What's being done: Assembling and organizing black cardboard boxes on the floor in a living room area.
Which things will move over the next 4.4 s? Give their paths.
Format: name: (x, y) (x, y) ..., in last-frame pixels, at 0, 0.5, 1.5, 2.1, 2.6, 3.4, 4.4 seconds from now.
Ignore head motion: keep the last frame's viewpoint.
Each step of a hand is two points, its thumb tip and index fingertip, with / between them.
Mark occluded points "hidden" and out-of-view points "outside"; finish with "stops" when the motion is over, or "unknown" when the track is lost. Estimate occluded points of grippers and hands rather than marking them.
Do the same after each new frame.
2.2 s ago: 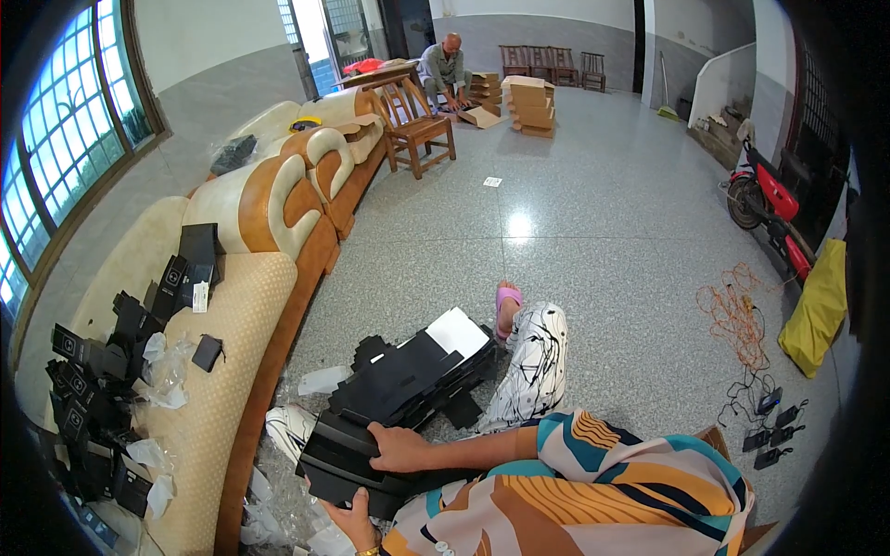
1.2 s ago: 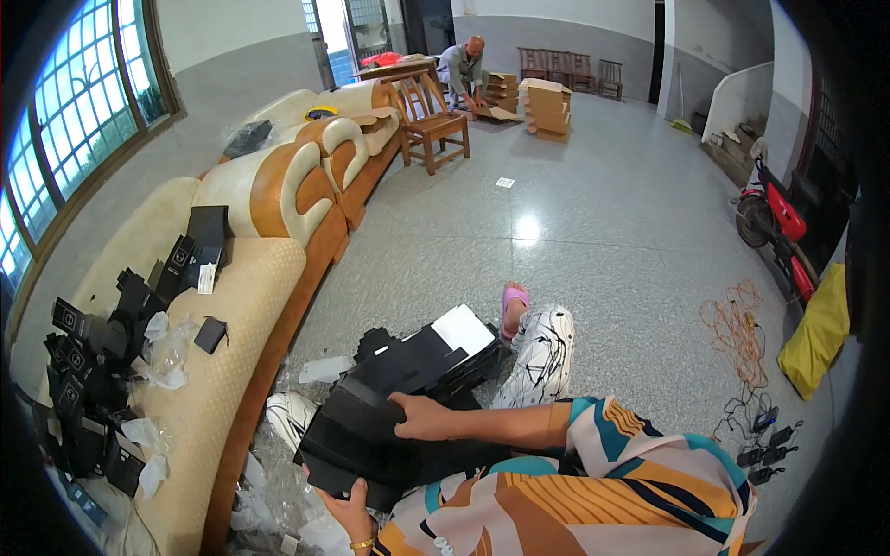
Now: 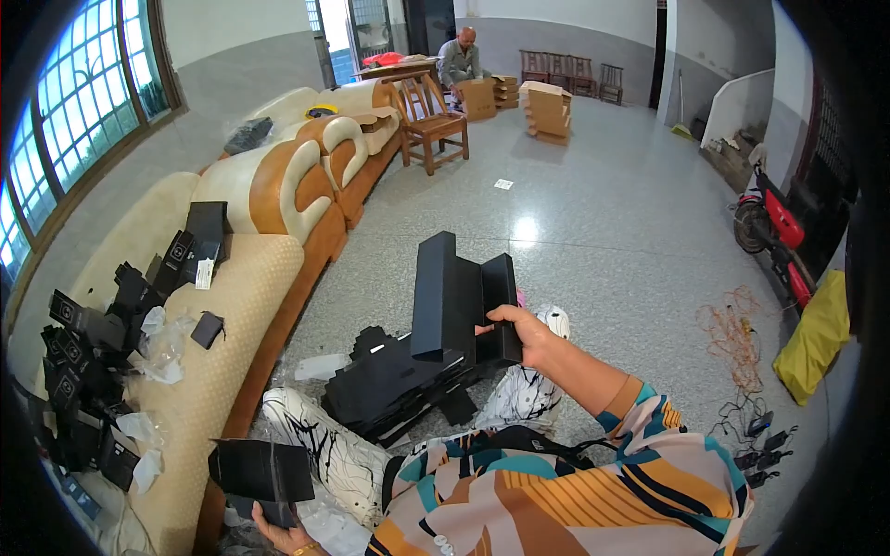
black folded cardboard insert: (459, 303) (455, 323) (384, 374) (398, 365) (399, 372) (405, 368) (391, 361)
black cardboard box with flap lid: (264, 475) (243, 432) (172, 382) stops
left hand: (257, 509)/(254, 499) (224, 453)/(222, 447) (205, 390)/(205, 390) (389, 387)/(365, 372) (375, 404)/(366, 389) (312, 417)/(340, 382) (311, 407)/(305, 418)
right hand: (487, 313)/(477, 317) (479, 329)/(475, 334) (409, 374)/(407, 378) (430, 374)/(430, 354) (441, 368)/(427, 354) (463, 323)/(439, 329) (459, 330)/(474, 327)

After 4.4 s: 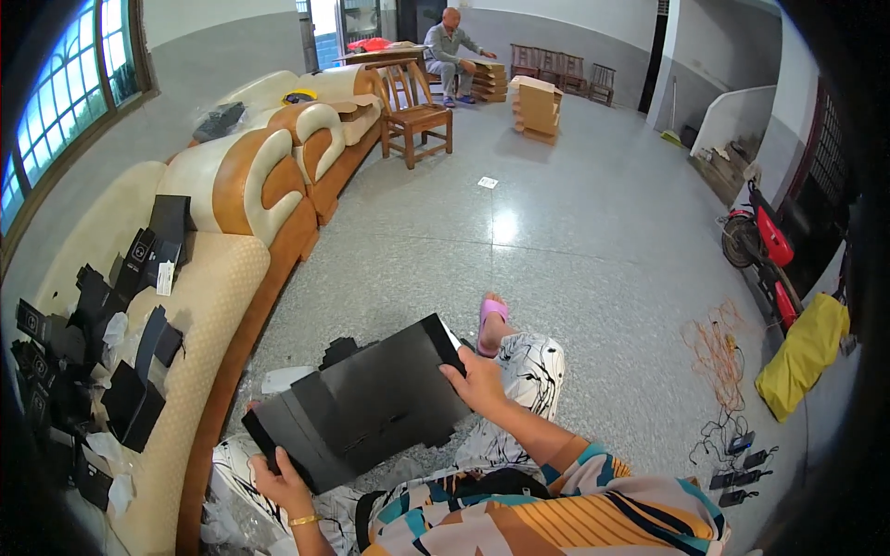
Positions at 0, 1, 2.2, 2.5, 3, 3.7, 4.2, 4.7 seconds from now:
black folded cardboard insert: (364, 403) (357, 406) (374, 391) (379, 370) (372, 376) (362, 366) (339, 342) (361, 402)
left hand: (277, 449)/(271, 460) (331, 432)/(345, 427) (292, 436)/(309, 423) (305, 461)/(334, 433) (322, 422)/(325, 421) (289, 403)/(294, 403) (277, 382)/(278, 382) (314, 442)/(313, 446)
right hand: (443, 369)/(459, 364) (391, 453)/(375, 438) (468, 332)/(457, 335) (466, 336)/(460, 341) (461, 347)/(461, 346) (456, 338)/(456, 335) (412, 319)/(413, 322) (416, 381)/(421, 382)

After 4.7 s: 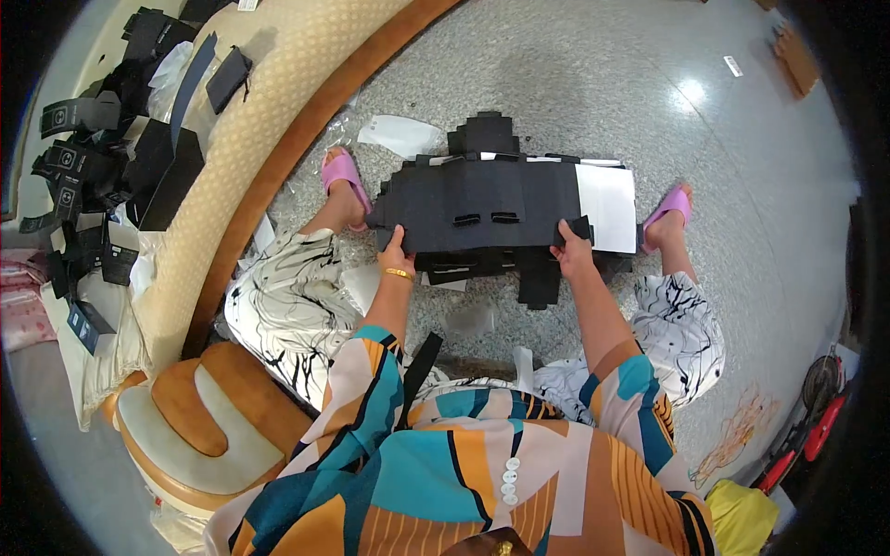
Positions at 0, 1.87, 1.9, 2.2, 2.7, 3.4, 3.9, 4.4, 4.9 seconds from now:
black folded cardboard insert: (484, 206) (503, 213) (503, 212) (497, 213) (496, 210) (483, 217) stops
black cardboard box with flap lid: (164, 174) (164, 174) (164, 174) (164, 174) (164, 174) (164, 174) (166, 170) (220, 164) (438, 475)
left hand: (400, 225)/(396, 226) (493, 252)/(498, 201) (492, 250)/(495, 199) unknown
right hand: (562, 221)/(564, 224) (564, 249)/(565, 232) (564, 249)/(564, 230) (569, 252)/(564, 218) (564, 251)/(563, 217) (555, 287)/(554, 277) (565, 299)/(563, 291) (491, 330)/(476, 313) (464, 483)/(494, 456)

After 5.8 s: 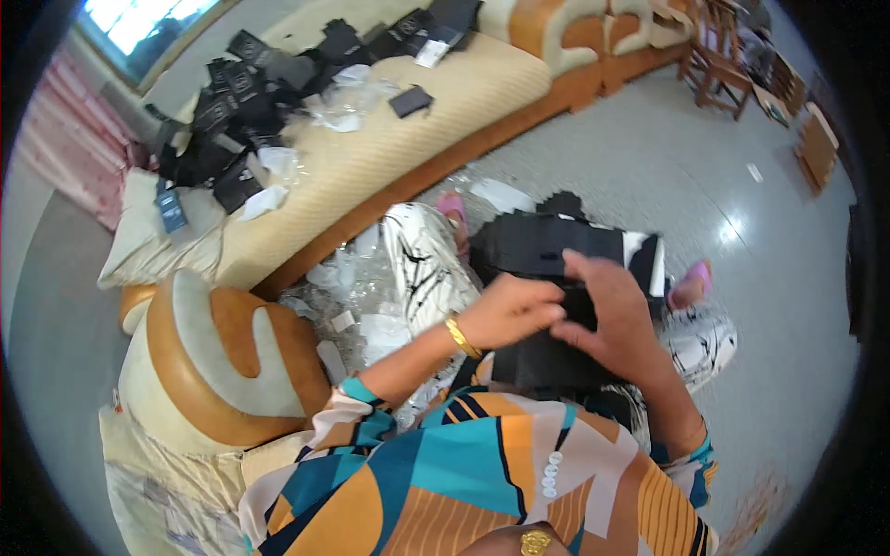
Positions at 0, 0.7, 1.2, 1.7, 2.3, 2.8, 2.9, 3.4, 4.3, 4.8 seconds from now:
black cardboard box with flap lid: (559, 341) (563, 347) (582, 344) (582, 318) (558, 328) (570, 327) (577, 332) (573, 313) (576, 307) (572, 293)
left hand: (555, 312)/(545, 310) (583, 318)/(561, 319) (584, 340)/(588, 320) (594, 331)/(594, 287) (561, 330)/(547, 339) (572, 316)/(549, 328) (580, 319)/(556, 330) (555, 325)/(536, 337) (528, 312)/(511, 332) (533, 301)/(518, 322)
right hand: (568, 324)/(577, 261) (606, 351)/(622, 307) (568, 382)/(569, 352) (576, 356)/(583, 337) (554, 391)/(564, 368) (571, 389)/(580, 363) (593, 407)/(585, 370) (545, 397)/(563, 380) (522, 383)/(533, 369) (526, 376)/(539, 364)

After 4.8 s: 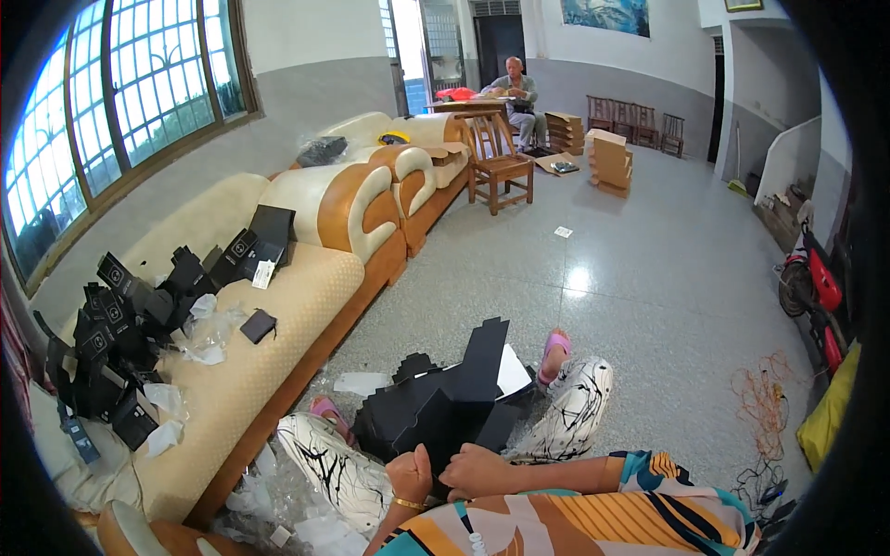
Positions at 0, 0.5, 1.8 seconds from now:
black cardboard box with flap lid: (448, 424) (482, 451) (460, 439)
left hand: (422, 445)/(422, 466) (485, 452)/(470, 424) (468, 483)/(464, 489)
right hand: (453, 497)/(458, 484) (481, 484)/(482, 462) (481, 492)/(474, 473)

